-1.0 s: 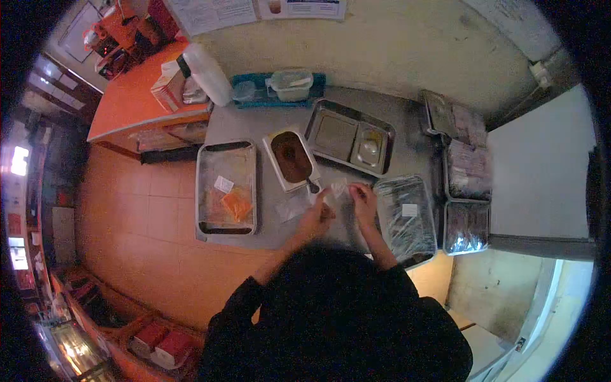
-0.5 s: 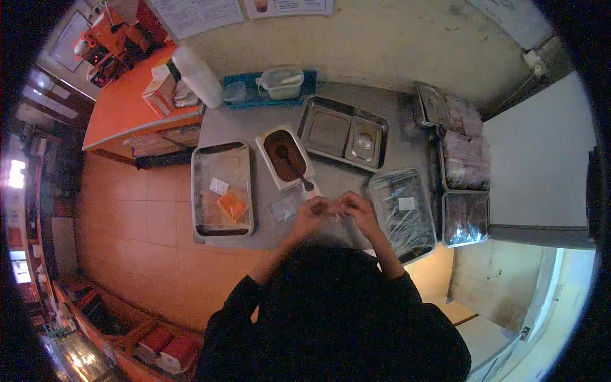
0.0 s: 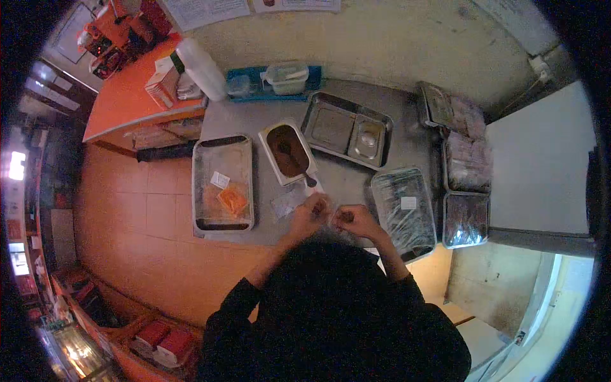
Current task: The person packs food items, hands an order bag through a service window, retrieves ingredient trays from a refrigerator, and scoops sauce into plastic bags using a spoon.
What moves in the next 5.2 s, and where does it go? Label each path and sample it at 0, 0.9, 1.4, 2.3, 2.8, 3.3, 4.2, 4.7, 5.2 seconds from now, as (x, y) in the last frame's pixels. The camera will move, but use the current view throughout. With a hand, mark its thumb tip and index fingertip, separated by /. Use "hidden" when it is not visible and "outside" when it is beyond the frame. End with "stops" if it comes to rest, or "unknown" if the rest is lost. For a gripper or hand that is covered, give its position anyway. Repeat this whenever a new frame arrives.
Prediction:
small clear plastic bag: (330, 218) (319, 218) (291, 217) (280, 200) (277, 204) (259, 207) (236, 173) (235, 164) (246, 156)
black long-handled spoon: (299, 166) (299, 166) (299, 166) (297, 167) (304, 159) (314, 157) (316, 144) (316, 131) (315, 125)
left hand: (328, 209)/(326, 206) (321, 238)/(313, 209) (299, 224)/(288, 204) (282, 195)/(277, 189) (286, 203)/(273, 190) (273, 210)/(260, 197) (243, 179)/(232, 172) (246, 162)/(234, 154) (257, 155)/(231, 135)
right hand: (336, 222)/(337, 221) (329, 213)/(329, 205) (313, 201)/(315, 187) (297, 171)/(294, 167) (306, 153)/(303, 161) (336, 148)/(328, 153) (345, 136)/(334, 140) (350, 125)/(339, 129) (353, 119)/(340, 123)

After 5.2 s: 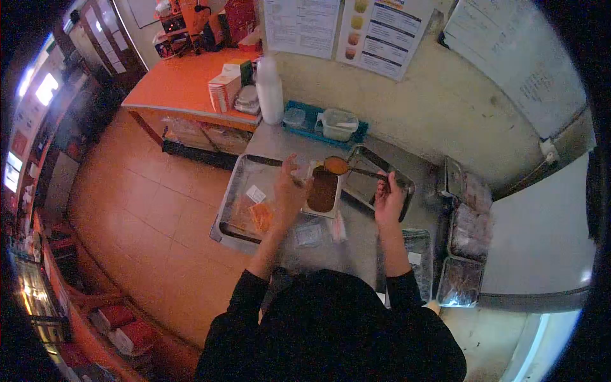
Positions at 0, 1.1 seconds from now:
small clear plastic bag: (301, 178) (331, 177)
black long-handled spoon: (360, 171) (372, 166)
left hand: (310, 180)/(294, 156) (341, 180)/(326, 148)
right hand: (394, 174)/(383, 174) (407, 165)/(397, 167)

